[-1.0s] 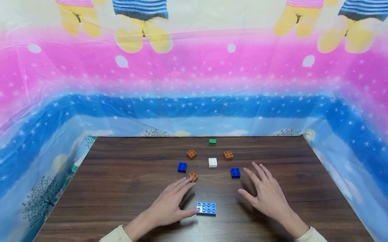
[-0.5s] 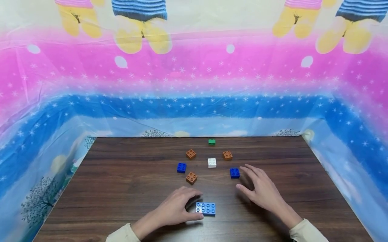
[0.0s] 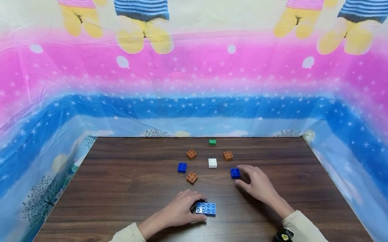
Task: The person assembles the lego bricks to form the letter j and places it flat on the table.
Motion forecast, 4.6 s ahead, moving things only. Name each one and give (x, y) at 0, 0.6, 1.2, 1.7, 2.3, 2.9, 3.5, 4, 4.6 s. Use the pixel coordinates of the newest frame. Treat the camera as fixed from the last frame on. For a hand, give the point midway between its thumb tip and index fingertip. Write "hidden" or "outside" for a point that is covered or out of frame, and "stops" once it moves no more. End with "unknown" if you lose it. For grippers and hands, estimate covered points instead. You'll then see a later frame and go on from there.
light blue 2x4 brick: (206, 208) (207, 206) (211, 194) (211, 188) stops
dark blue 2x2 brick: (235, 173) (235, 173) (235, 173) (234, 173) (227, 177) (223, 183) (221, 185) stops
left hand: (203, 204) (205, 201) (208, 189) (207, 184) stops
right hand: (231, 171) (229, 170) (229, 170) (228, 170) (222, 174) (217, 181) stops

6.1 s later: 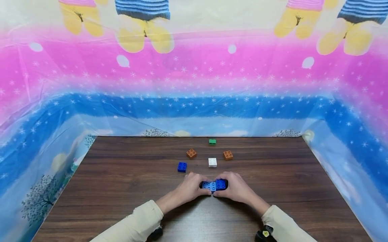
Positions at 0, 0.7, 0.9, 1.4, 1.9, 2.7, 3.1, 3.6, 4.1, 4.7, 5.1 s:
orange 2x2 brick: (192, 177) (192, 177) (192, 177) (192, 177) (192, 177) (198, 177) (200, 181) (201, 183) stops
left hand: (208, 184) (201, 175) (198, 174) (193, 176) (192, 175) (197, 176) (200, 179) (201, 181) stops

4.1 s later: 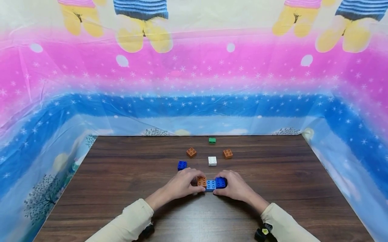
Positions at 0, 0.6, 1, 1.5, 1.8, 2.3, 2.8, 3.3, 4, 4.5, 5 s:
left hand: (202, 180) (202, 181) (202, 181) (202, 181) (202, 181) (210, 181) stops
right hand: (209, 183) (209, 183) (209, 183) (209, 183) (209, 183) (214, 179) (218, 173) (221, 167) (220, 155) (221, 151) (221, 150)

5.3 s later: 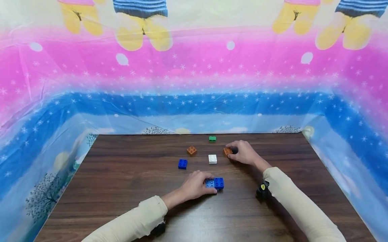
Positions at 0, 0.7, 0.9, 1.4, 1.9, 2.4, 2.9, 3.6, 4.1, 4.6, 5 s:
orange 2x2 brick: (228, 151) (229, 151) (229, 151) (227, 152) (224, 160) (221, 171) (220, 177) (220, 179) stops
right hand: (222, 149) (222, 149) (223, 149) (221, 152) (218, 159) (214, 170) (214, 176) (213, 178) stops

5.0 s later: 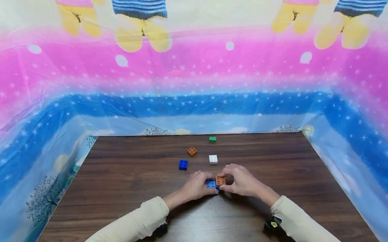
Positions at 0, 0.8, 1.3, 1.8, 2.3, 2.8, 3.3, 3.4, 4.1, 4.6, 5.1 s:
right hand: (214, 180) (214, 171) (213, 160) (213, 156) (210, 156) (208, 157) (208, 158) (208, 158) (209, 155) stops

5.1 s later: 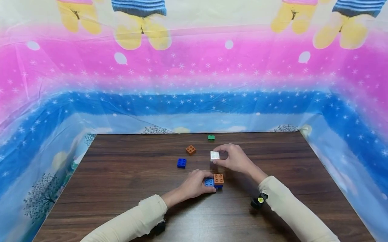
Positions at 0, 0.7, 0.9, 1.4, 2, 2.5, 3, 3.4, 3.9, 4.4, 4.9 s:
white 2x2 brick: (215, 156) (216, 160) (217, 162) (218, 168) (219, 174) stops
right hand: (209, 155) (210, 159) (211, 161) (212, 166) (212, 172) stops

